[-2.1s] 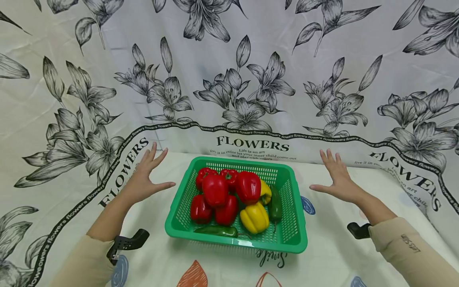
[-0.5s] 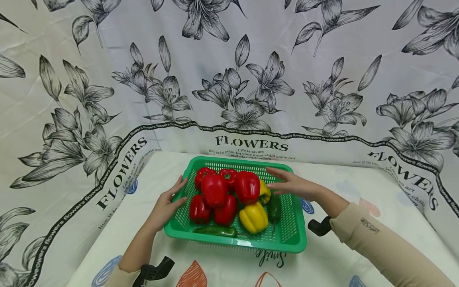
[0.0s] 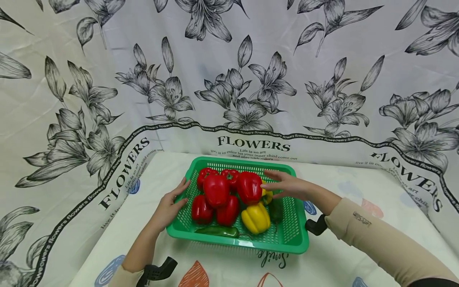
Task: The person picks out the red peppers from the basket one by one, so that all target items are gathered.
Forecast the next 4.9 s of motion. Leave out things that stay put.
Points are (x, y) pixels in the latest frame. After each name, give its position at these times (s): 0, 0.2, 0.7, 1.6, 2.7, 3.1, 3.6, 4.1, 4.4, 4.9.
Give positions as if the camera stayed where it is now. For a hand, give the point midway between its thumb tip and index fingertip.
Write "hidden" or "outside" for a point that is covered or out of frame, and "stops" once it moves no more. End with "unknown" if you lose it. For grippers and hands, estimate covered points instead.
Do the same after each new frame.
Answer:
red bell pepper: (249, 188) (249, 188) (248, 189) (245, 190) (254, 185) (261, 181) (276, 174) (293, 171) (303, 171) (317, 170)
right hand: (258, 180) (254, 181) (246, 184) (240, 188) (250, 179) (257, 174) (272, 167) (290, 164) (300, 162) (317, 156)

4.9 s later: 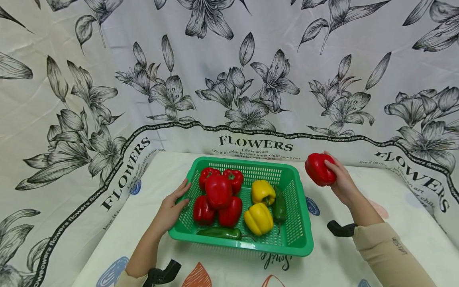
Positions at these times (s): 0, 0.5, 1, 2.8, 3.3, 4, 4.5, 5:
red bell pepper: (321, 170) (326, 173) (325, 179) hidden (324, 186) stops
right hand: (321, 156) (328, 160) (327, 167) unknown

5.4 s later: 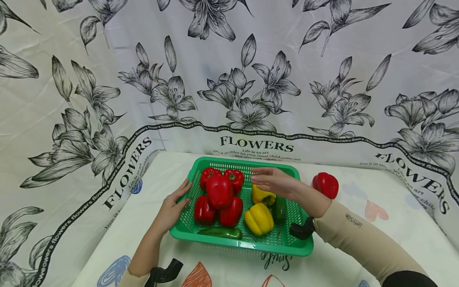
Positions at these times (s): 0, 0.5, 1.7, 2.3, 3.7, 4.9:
red bell pepper: (219, 191) (219, 191) (219, 191) (219, 192) (224, 189) (261, 174)
right hand: (248, 175) (231, 183) (221, 185) (217, 183) (221, 182) (260, 167)

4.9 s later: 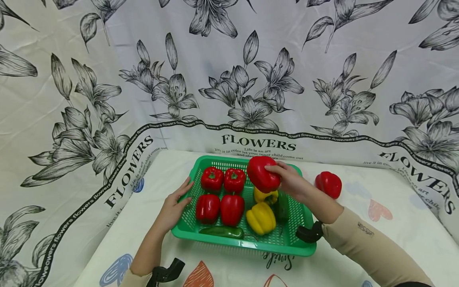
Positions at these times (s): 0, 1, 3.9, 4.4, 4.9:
red bell pepper: (263, 174) (303, 171) (354, 185) stops
right hand: (262, 166) (302, 162) (359, 178) unknown

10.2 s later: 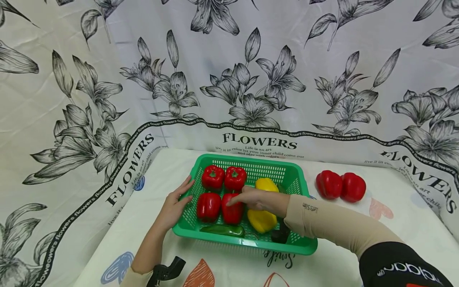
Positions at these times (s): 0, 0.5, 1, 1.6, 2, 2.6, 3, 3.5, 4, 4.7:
red bell pepper: (232, 209) (232, 209) (233, 209) (232, 209) (233, 207) (238, 199) (248, 201) (261, 200) (277, 197) (296, 195)
right hand: (229, 199) (227, 202) (226, 202) (224, 200) (222, 198) (230, 194) (242, 194) (254, 192) (271, 188) (287, 186)

